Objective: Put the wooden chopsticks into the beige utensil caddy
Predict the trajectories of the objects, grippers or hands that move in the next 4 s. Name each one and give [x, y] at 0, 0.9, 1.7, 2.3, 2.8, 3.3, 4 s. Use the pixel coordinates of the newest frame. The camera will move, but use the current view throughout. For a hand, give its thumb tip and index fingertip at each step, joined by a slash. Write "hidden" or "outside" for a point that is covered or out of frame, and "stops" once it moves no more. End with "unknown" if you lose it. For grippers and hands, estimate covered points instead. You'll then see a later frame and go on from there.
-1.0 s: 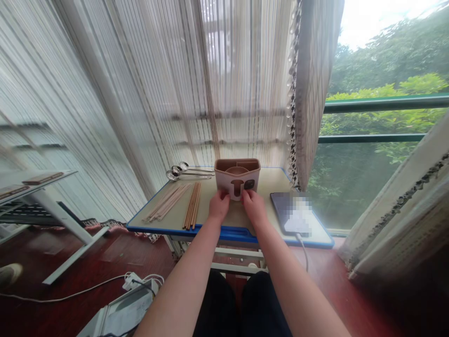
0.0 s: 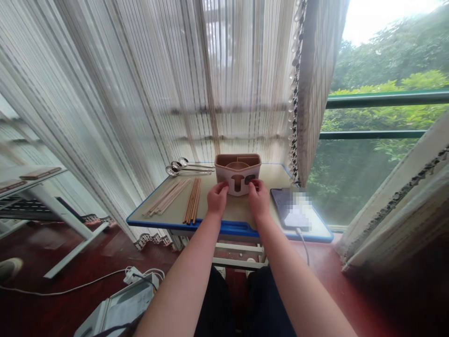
brown wooden chopstick: [197, 200] [197, 200] [200, 205] [207, 206] [228, 185] [239, 164] [243, 133]
left hand: [226, 186]/[227, 182] [177, 182]/[187, 182] [178, 182]/[191, 187] [176, 184]/[189, 186] [209, 180]/[214, 170] [240, 171]/[244, 172] [239, 149]/[239, 148]
right hand: [251, 183]/[249, 181] [198, 192]/[198, 189] [197, 203]/[200, 195] [206, 206]/[211, 209] [221, 176]/[225, 180] [240, 155]/[234, 156] [240, 134]/[237, 133]

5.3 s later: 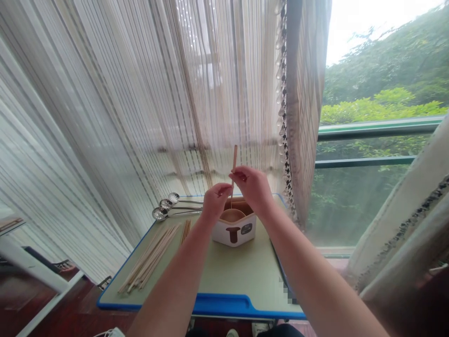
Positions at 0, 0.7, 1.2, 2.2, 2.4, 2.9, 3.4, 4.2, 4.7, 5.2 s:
brown wooden chopstick: [234, 174] [231, 176] [233, 184] [232, 188] [232, 188] [232, 190] [231, 190] [227, 195] stops
left hand: [232, 188]/[232, 186] [231, 190]/[233, 186] [231, 195]/[233, 192] [233, 200]/[235, 197] [233, 199]/[236, 196] [232, 197]/[235, 195] [233, 197]/[235, 197] [220, 186]/[216, 183] [162, 214]/[163, 209] [164, 246]/[175, 244]
right hand: [232, 175]/[231, 175] [230, 175]/[229, 175] [232, 183]/[231, 183] [232, 185]/[229, 185] [232, 186]/[229, 186] [231, 184]/[228, 183] [230, 186]/[228, 184] [236, 188]/[236, 186] [196, 225]/[193, 219] [186, 257]/[183, 256]

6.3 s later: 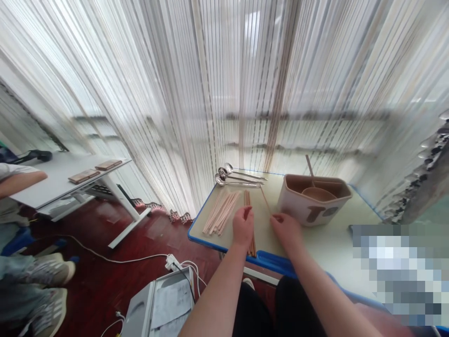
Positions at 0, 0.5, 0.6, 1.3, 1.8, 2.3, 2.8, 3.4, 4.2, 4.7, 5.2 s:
brown wooden chopstick: [311, 172] [311, 172] [311, 172] [311, 172] [311, 172] [313, 171] [318, 165] stops
brown wooden chopstick: [271, 213] [270, 216] [276, 219] [359, 150] [357, 141] [350, 148] [329, 165] [325, 164] [324, 163] [320, 163] [324, 165]
left hand: [251, 211]/[252, 207] [255, 212]/[254, 201] [260, 211]/[260, 198] [344, 176]/[340, 174] [342, 163]/[340, 162] [316, 161]/[310, 161] [328, 155]/[320, 153] [329, 157]/[324, 155] [325, 165]/[322, 163] [316, 163]/[312, 160] [259, 178]/[256, 175]
right hand: [273, 218]/[272, 217] [273, 220]/[268, 215] [280, 221]/[273, 218] [369, 154]/[353, 152] [364, 140]/[351, 139] [349, 151]/[338, 148] [329, 170]/[322, 170] [324, 173]/[318, 175] [323, 173]/[317, 177] [319, 175]/[314, 176] [309, 195]/[303, 183]

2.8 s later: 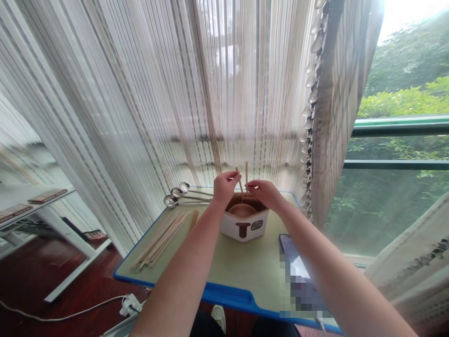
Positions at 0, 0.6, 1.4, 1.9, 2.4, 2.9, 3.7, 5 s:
brown wooden chopstick: [192, 245] [192, 245] [192, 245] [192, 245] [192, 245] [192, 245] [197, 247] [188, 210]
left hand: [241, 175]/[240, 172] [244, 177]/[243, 174] [243, 183]/[244, 181] [235, 182]/[235, 179] [188, 201]/[189, 197] [179, 230]/[182, 226] [180, 232]/[184, 230] [185, 237]/[188, 230]
right hand: [248, 188]/[244, 187] [245, 191]/[243, 192] [245, 191]/[242, 194] [242, 193]/[241, 193] [213, 218]/[210, 206] [196, 251]/[188, 246] [197, 249]/[190, 248] [184, 227]/[184, 223]

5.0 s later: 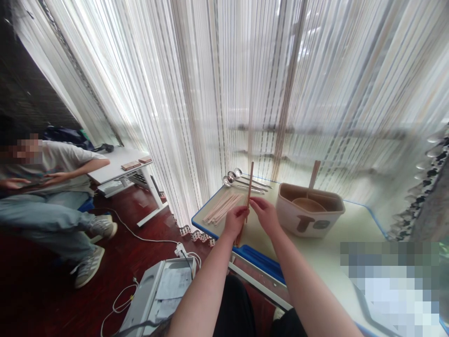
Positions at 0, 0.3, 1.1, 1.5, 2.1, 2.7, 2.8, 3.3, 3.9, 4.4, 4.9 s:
brown wooden chopstick: [250, 190] [250, 196] [321, 155] [354, 154] [330, 163] [319, 171] [323, 170] [316, 171] [315, 175] stops
left hand: [249, 211]/[250, 207] [250, 211]/[251, 207] [316, 189]/[315, 186] [332, 182]/[330, 180] [329, 155]/[323, 149] [332, 152]/[329, 150] [331, 153]/[328, 151] [324, 153]/[322, 153] [314, 165]/[314, 159] [257, 183]/[257, 180] [239, 204]/[241, 202]
right hand: [252, 202]/[250, 199] [252, 202]/[249, 200] [325, 171]/[318, 167] [349, 169]/[345, 165] [331, 172]/[327, 170] [322, 183]/[317, 181] [321, 184]/[316, 182] [315, 183]/[310, 182] [313, 186]/[309, 185] [322, 177]/[328, 167] [257, 210]/[251, 206]

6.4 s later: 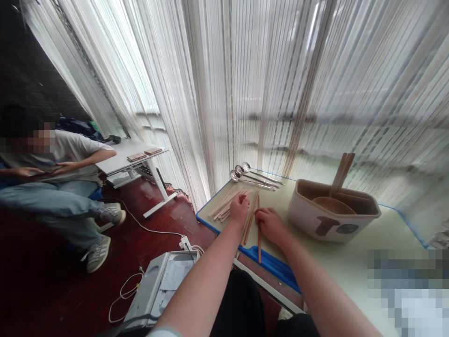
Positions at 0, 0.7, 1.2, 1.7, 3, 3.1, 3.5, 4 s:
brown wooden chopstick: [260, 229] [268, 217] [328, 162] [432, 144] [386, 161] [381, 165] [355, 175] [356, 174]
left hand: [246, 199]/[246, 197] [249, 201]/[251, 197] [294, 204]/[295, 200] [384, 198]/[380, 195] [343, 180]/[338, 176] [344, 180]/[338, 175] [346, 171]/[338, 169] [351, 169]/[347, 166]
right hand: [263, 222]/[256, 224] [269, 215]/[265, 209] [309, 184]/[305, 180] [410, 153]/[398, 152] [369, 165]/[361, 163] [365, 169]/[358, 167] [346, 187]/[342, 186] [349, 183]/[342, 182]

